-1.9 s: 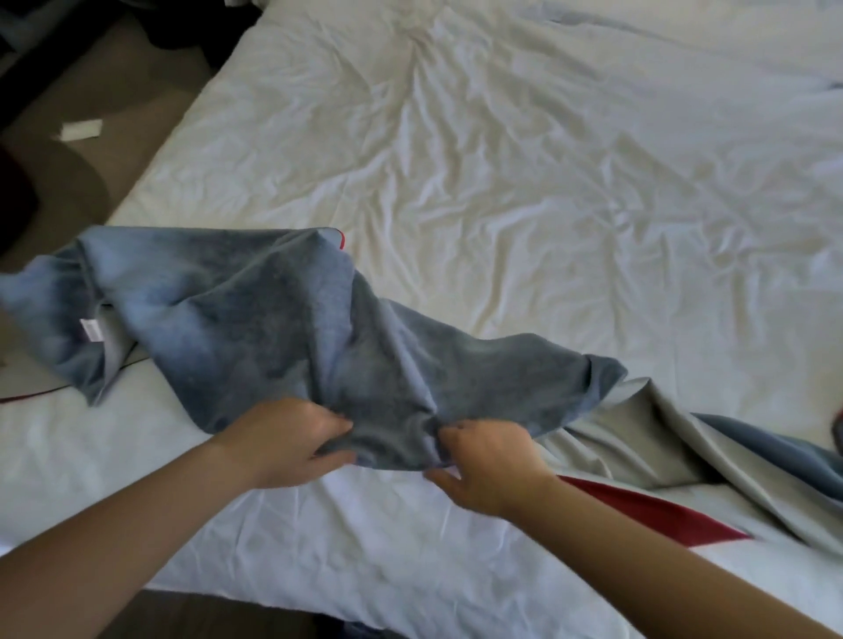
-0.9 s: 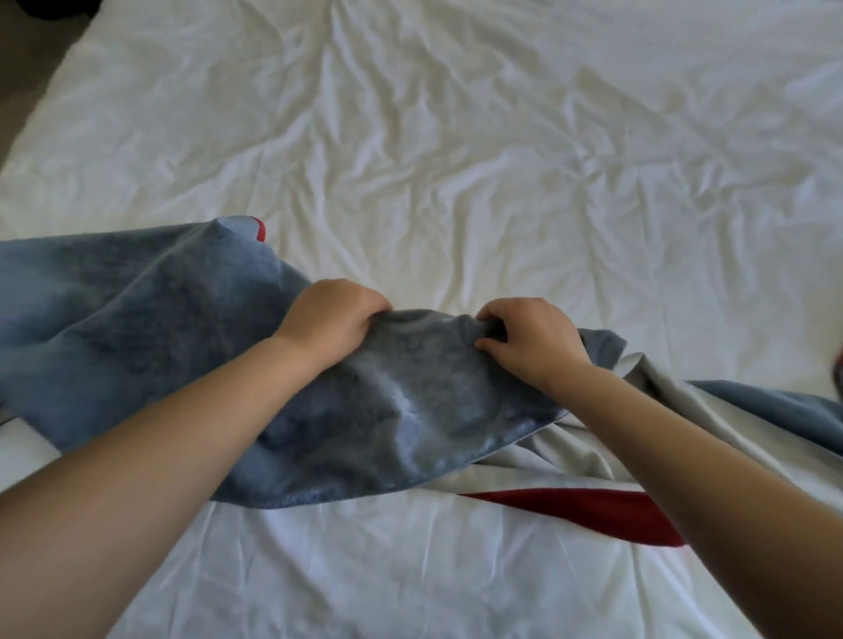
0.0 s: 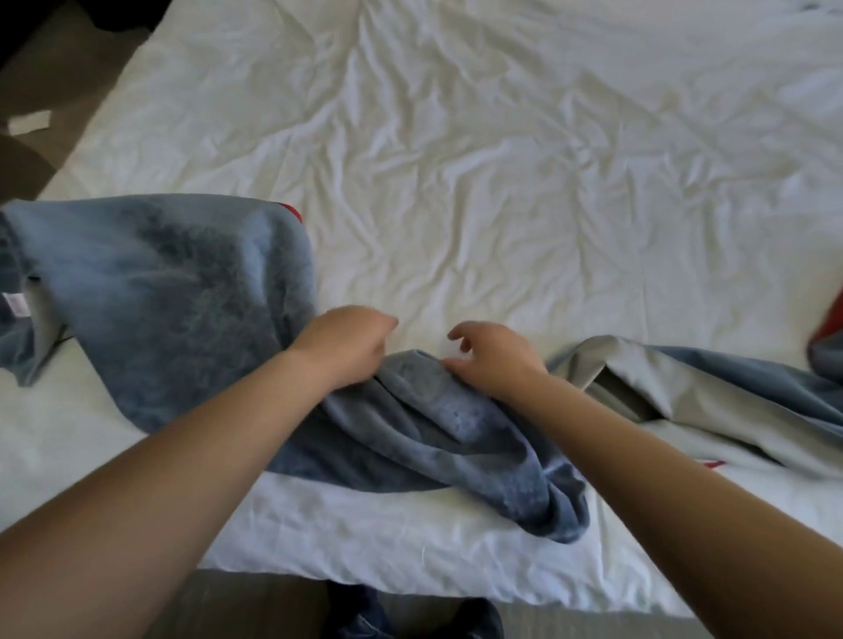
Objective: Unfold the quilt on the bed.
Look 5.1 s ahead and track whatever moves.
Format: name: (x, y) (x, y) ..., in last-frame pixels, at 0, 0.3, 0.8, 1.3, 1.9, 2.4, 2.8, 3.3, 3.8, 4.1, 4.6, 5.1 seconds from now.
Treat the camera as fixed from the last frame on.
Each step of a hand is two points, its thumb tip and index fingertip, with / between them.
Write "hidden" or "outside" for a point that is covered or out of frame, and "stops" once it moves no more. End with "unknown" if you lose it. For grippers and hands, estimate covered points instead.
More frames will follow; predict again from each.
blue-gray quilt runner with red border: (441, 415) (424, 412) (456, 317) (442, 339) (470, 270) (531, 276) (547, 272) (598, 326) (747, 286) (722, 298) (661, 296) (650, 300)
left hand: (380, 338)/(391, 324) (395, 342)/(390, 351) (432, 213)/(446, 209) (392, 261)/(385, 246) (416, 170)/(427, 168) (580, 167)/(571, 150) (694, 269)/(671, 257) (717, 342)/(710, 347) (783, 196)/(782, 199) (754, 217)/(734, 216) (643, 226)/(632, 233) (646, 345)/(655, 349)
right hand: (441, 356)/(447, 341) (440, 359)/(435, 366) (542, 213)/(538, 210) (438, 251)/(419, 223) (488, 187)/(483, 185) (621, 184)/(627, 161) (712, 275)/(711, 257) (742, 363)/(741, 364) (842, 211)/(827, 211) (803, 232)/(788, 219) (681, 241)/(673, 200) (745, 337)/(739, 342)

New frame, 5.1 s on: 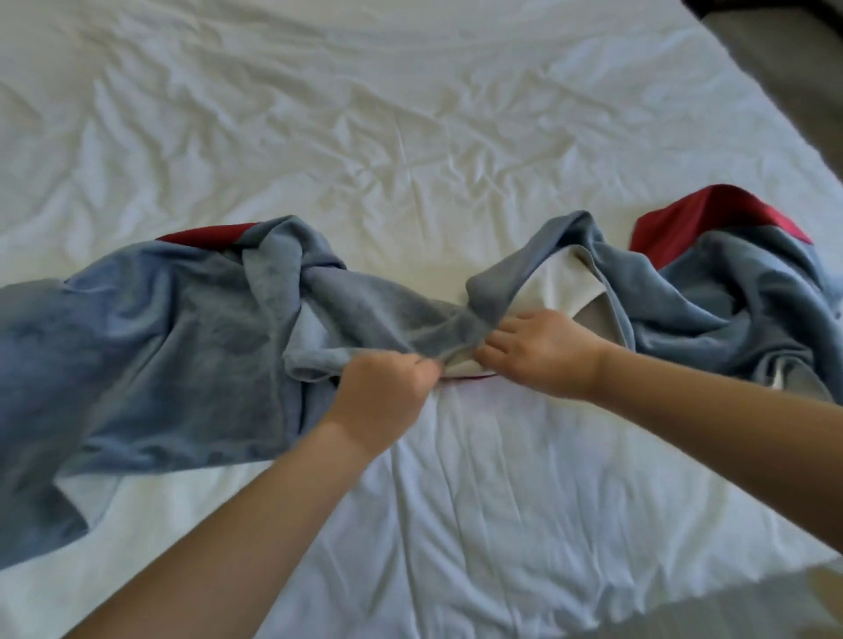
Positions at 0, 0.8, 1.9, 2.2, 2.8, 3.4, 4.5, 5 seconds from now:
blue-gray quilt runner with red border: (415, 329) (426, 422) (452, 308) (457, 306) (452, 293) (430, 287) (145, 410) (165, 418)
left hand: (411, 383)/(412, 389) (419, 352)/(422, 346) (422, 237)/(416, 245) (419, 227)/(422, 208) (381, 161)/(387, 158) (342, 210)/(339, 191) (146, 611)/(145, 607) (203, 631)/(208, 629)
right hand: (501, 348)/(499, 353) (457, 366)/(460, 361) (501, 212)/(494, 212) (497, 214)/(499, 214) (508, 151)/(499, 147) (451, 179)/(443, 154) (304, 536)/(286, 529) (319, 569)/(325, 541)

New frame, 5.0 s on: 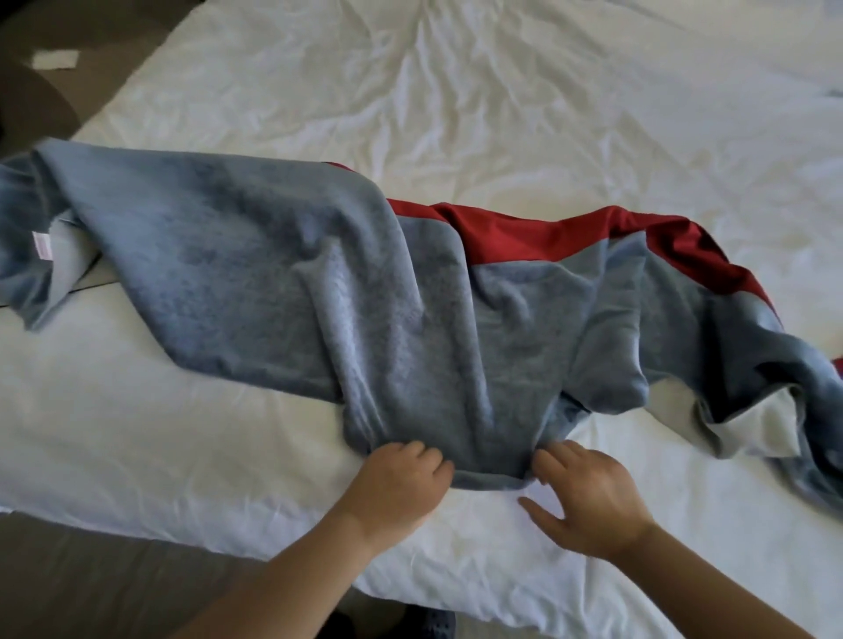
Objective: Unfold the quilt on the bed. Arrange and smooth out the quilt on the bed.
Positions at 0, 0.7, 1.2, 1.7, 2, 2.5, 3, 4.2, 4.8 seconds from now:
blue-gray quilt runner with red border: (468, 323) (528, 359) (585, 370) (630, 374) (662, 396) (705, 437) (687, 445) (280, 320) (226, 315)
left hand: (418, 503)/(426, 503) (319, 465)/(340, 474) (598, 522)/(604, 490) (586, 469)/(604, 460) (553, 485)/(571, 460) (573, 570)/(607, 535) (628, 597)/(637, 553) (103, 378)/(130, 384) (83, 422)/(104, 431)
right hand: (527, 502)/(544, 481) (533, 525)/(534, 520) (667, 503)/(655, 477) (664, 392)/(652, 374) (703, 542)/(699, 533) (767, 638)/(761, 615) (732, 586)/(725, 575) (180, 443)/(179, 432) (144, 481)/(145, 478)

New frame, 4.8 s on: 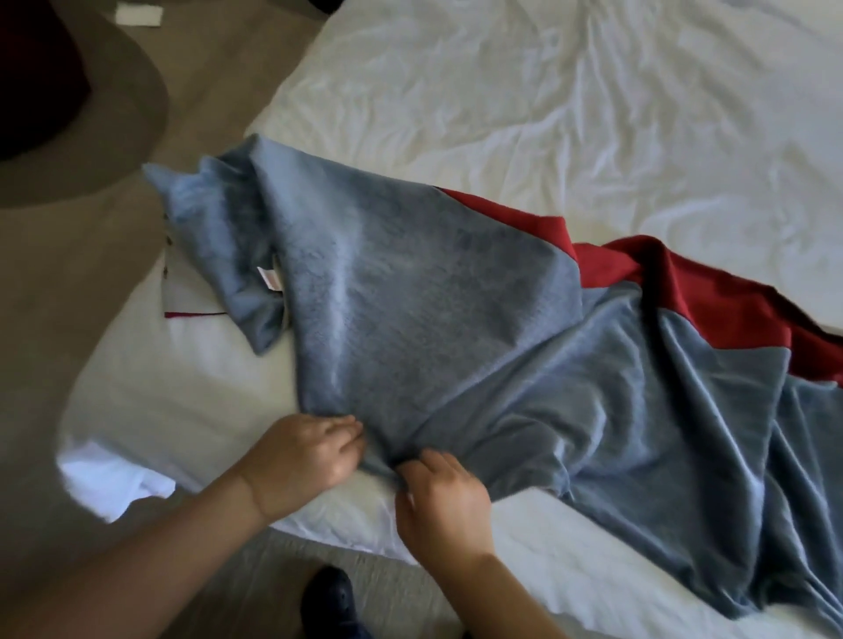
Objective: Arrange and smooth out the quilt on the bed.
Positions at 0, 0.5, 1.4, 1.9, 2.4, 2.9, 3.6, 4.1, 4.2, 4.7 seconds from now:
blue-gray quilt runner with red border: (553, 362) (477, 315) (354, 310) (347, 355) (451, 300) (566, 298) (476, 276) (427, 243) (406, 232) (407, 235)
left hand: (353, 444)/(357, 451) (218, 315)/(240, 297) (140, 470)/(162, 435) (174, 313)/(144, 285) (298, 261)/(300, 239) (444, 282)/(455, 273) (314, 235)/(323, 236) (147, 169)/(145, 160) (162, 185)/(164, 152) (197, 266)/(228, 245)
right hand: (400, 506)/(404, 504) (285, 340)/(276, 321) (162, 532)/(178, 496) (169, 226)/(136, 225) (364, 141)/(363, 150) (510, 172)/(490, 157) (389, 144)/(378, 142) outside (371, 27)/(360, 28) (254, 319)/(260, 295)

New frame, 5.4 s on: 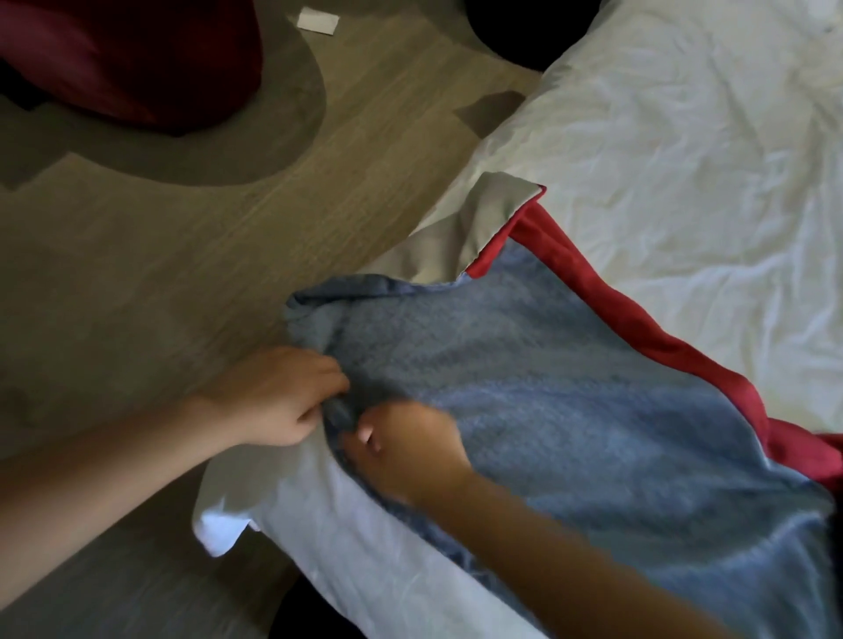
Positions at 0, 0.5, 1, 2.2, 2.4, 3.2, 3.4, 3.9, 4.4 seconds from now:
blue-gray quilt runner with red border: (593, 435) (501, 396) (505, 369) (618, 392) (600, 392) (613, 394) (628, 376) (618, 388) (629, 395)
left hand: (316, 408)/(343, 393) (335, 276)/(334, 275) (400, 241)/(408, 243) (560, 164)/(566, 167) (574, 200)/(567, 206) (554, 191)/(559, 188) (592, 139)/(595, 135) (572, 180)/(575, 180) (536, 212)/(556, 199)
right hand: (342, 425)/(363, 435) (437, 185)/(438, 185) (518, 216)/(502, 209) (669, 254)/(684, 246) (663, 254)/(655, 262) (696, 257)/(685, 255) (727, 231)/(717, 226) (737, 255)/(737, 265) (683, 290)/(669, 267)

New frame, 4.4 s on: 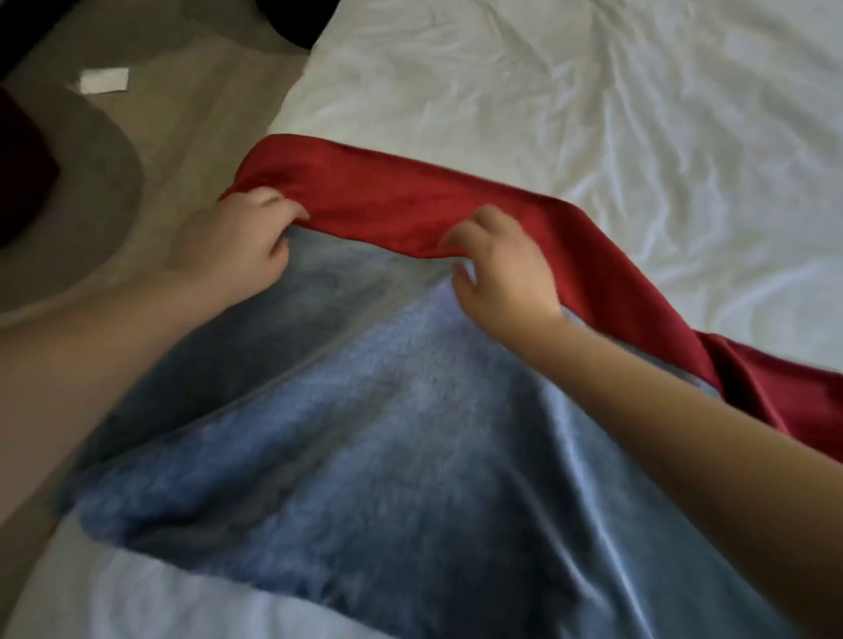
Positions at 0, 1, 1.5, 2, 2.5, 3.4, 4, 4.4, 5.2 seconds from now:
blue-gray quilt runner with red border: (454, 408) (440, 488) (449, 562) (503, 581) (590, 600) outside (601, 634) outside outside
left hand: (279, 234)/(302, 208) (75, 573)/(70, 589) outside outside outside outside outside outside outside
right hand: (467, 265)/(447, 243) (307, 582)/(292, 565) outside outside outside outside outside outside outside

